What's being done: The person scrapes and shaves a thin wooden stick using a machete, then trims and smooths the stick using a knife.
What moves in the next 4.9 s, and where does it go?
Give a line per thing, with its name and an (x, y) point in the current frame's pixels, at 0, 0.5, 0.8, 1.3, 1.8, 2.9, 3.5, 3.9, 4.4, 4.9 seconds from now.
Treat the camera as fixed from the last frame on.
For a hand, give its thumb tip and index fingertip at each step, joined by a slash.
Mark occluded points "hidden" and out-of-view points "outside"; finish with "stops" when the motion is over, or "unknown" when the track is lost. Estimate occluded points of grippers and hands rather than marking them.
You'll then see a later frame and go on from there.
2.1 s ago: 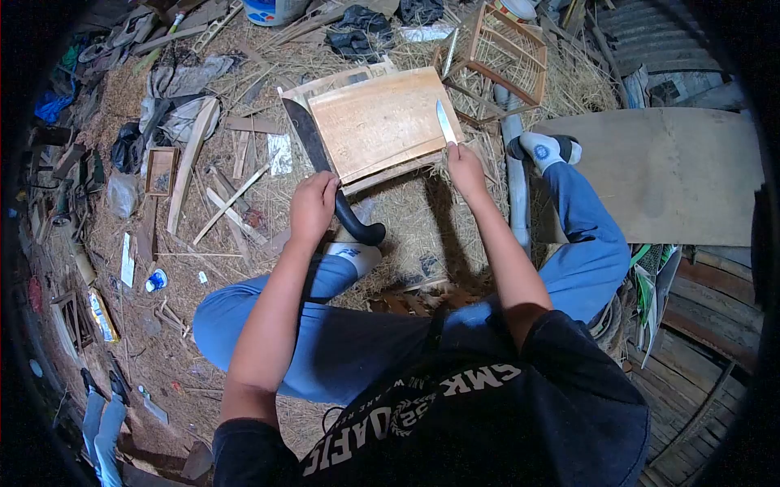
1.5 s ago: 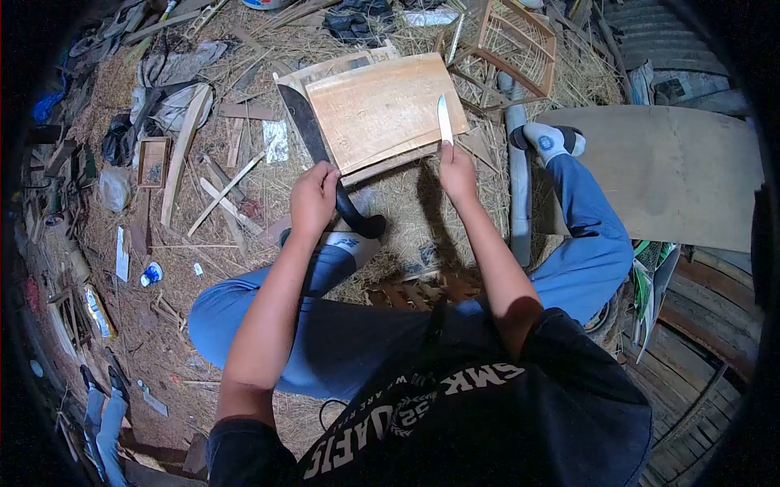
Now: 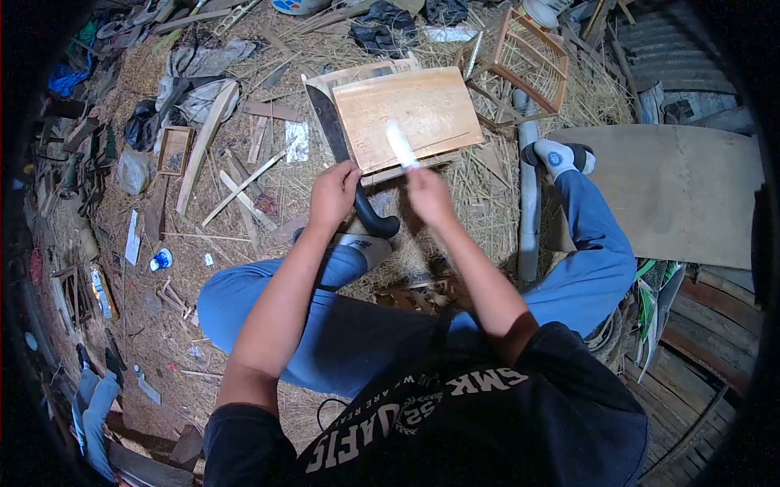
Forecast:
small steel knife with dark handle: (406, 155) (398, 155) (467, 137) (465, 135) (442, 139) (383, 165) (422, 153) (406, 153) (368, 170) (392, 160)
right hand: (413, 168)/(413, 182) (408, 167)/(410, 182) (467, 147)/(464, 164) (465, 147)/(463, 165) (441, 153)/(442, 170) (395, 176)/(396, 189) (435, 162)/(436, 178) (415, 166)/(415, 181) (384, 181)/(386, 193) (401, 171)/(401, 181)

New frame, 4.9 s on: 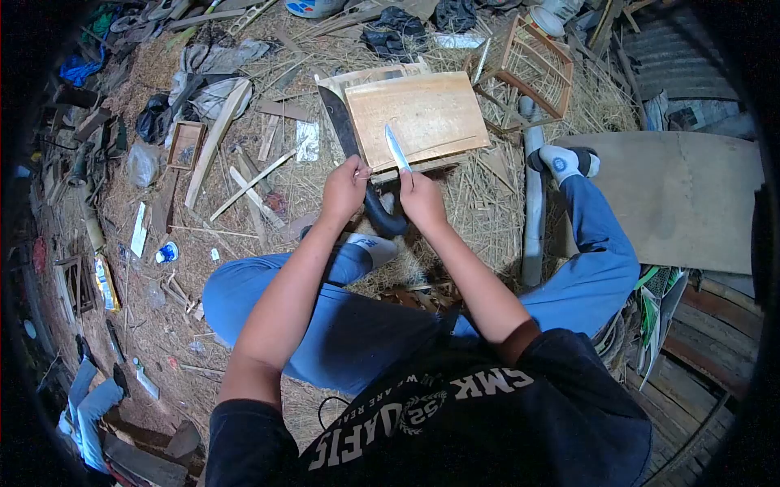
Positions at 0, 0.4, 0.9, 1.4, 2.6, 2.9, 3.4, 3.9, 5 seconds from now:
small steel knife with dark handle: (401, 159) (401, 161) (442, 146) (465, 141) (442, 141) (432, 148) (424, 154) (410, 156) (452, 148)
right hand: (410, 170)/(410, 180) (415, 171)/(415, 185) (444, 159)/(441, 172) (463, 153)/(460, 167) (456, 168)/(449, 147) (452, 174)/(444, 154) (452, 177)/(445, 159) (434, 182)/(425, 163) (467, 171)/(462, 153)

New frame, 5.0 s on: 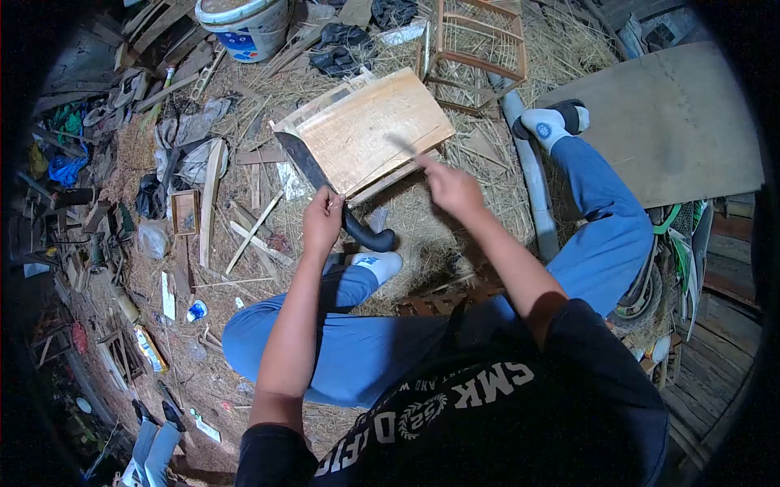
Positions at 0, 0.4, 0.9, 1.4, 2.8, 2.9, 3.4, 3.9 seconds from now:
small steel knife with dark handle: (412, 152) (461, 130) (432, 144) (453, 132) (669, 407) (672, 402) (617, 435) (565, 461)
thin wooden stick: (390, 159) (392, 160) (393, 160) (393, 178) (593, 440) (595, 438) (587, 453) (589, 455)
left hand: (341, 195)/(333, 207) (341, 197)/(333, 207) (340, 198)/(332, 206) (344, 240)/(336, 244) (564, 456)/(555, 448) (565, 455)/(555, 448) (568, 465)/(566, 457) (559, 471)/(562, 456)
right hand: (434, 170)/(424, 154) (470, 144)/(466, 130) (442, 172)/(431, 154) (449, 148)/(451, 129) (629, 426)/(625, 419) (631, 423)/(627, 416) (619, 441)/(614, 418) (594, 457)/(613, 418)

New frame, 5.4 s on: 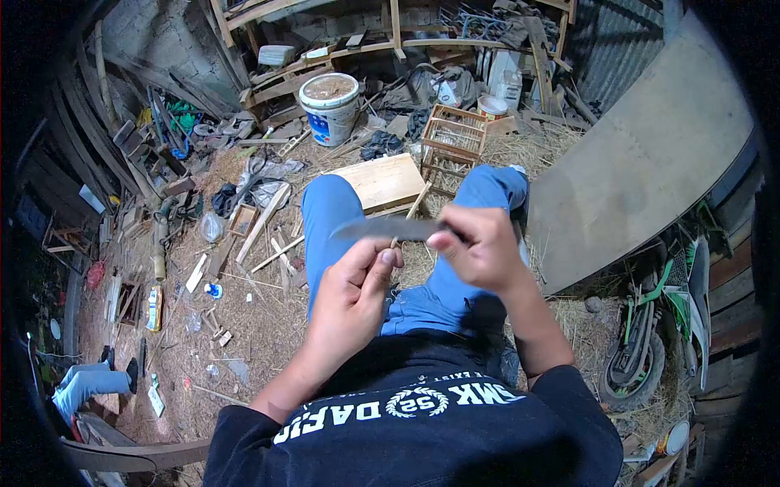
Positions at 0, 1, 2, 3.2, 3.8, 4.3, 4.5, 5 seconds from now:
small steel knife with dark handle: (412, 229) (434, 176) hidden (399, 217) (387, 230) (406, 220) (381, 248) (433, 191)
thin wooden stick: (411, 213) (390, 224) (375, 217) (379, 219) (391, 218) (386, 219) (390, 214) (378, 220)
left hand: (388, 256)/(396, 265) (372, 249)/(382, 265) (365, 258)/(373, 260) (365, 257)/(368, 255) (375, 257)/(381, 267) (369, 249)/(382, 262) (375, 254)/(384, 260) (369, 253)/(378, 255)
right hand: (426, 238)/(450, 235) (438, 191)/(463, 203) (454, 184)/(463, 193) (407, 226)/(435, 226) (398, 239)/(433, 234) (415, 224)/(439, 227) (387, 261)/(425, 248) (436, 206)/(460, 214)

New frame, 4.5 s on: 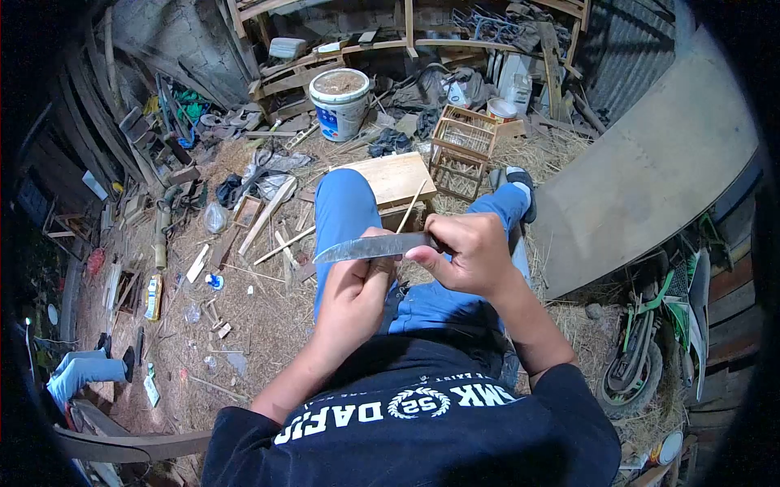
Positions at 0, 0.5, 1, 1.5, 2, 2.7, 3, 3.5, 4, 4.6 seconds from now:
small steel knife with dark handle: (397, 245) (451, 191) (424, 200) (398, 210) (410, 184) (439, 160) (381, 236) (374, 239) (383, 222) (376, 224)
thin wooden stick: (408, 211) (396, 216) (402, 224) (371, 206) (369, 219) (372, 214) (387, 209) (383, 211) (383, 200) (373, 200)
left hand: (392, 250)/(401, 257) (385, 249)/(394, 252) (386, 259)/(394, 261) (363, 244)/(374, 240) (357, 248)/(365, 253) (363, 246)/(368, 250) (371, 251)/(375, 247) (366, 250)/(375, 249) (364, 237)/(378, 243) (360, 238)/(373, 242)
right hand: (404, 258)/(441, 247) (454, 206)/(475, 214) (463, 177)/(477, 195) (400, 226)/(442, 224) (410, 200)/(443, 206) (431, 181)/(454, 194) (393, 237)/(428, 233) (387, 243)/(427, 235) (385, 235)/(429, 226) (381, 230)/(424, 221)

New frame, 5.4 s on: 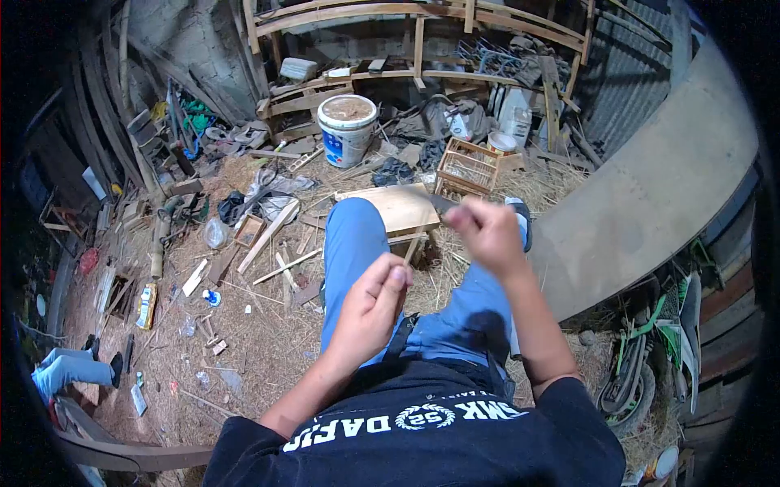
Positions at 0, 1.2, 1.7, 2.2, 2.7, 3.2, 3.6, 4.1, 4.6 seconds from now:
small steel knife with dark handle: (439, 203) (411, 264) (415, 244) (463, 213) (424, 261) (438, 227) (427, 240) (428, 225) (409, 246)
thin wooden stick: (411, 250) (417, 239) (399, 239) (409, 246) (424, 245) (404, 247) (398, 251) (400, 248) (401, 256)
right hand: (437, 227)/(465, 233) (416, 277)/(453, 268) (430, 244)/(465, 250) (461, 226)/(480, 233) (428, 272)/(468, 265) (441, 243)/(478, 246) (428, 255)/(464, 255) (425, 243)/(462, 247) (413, 249)/(444, 252)

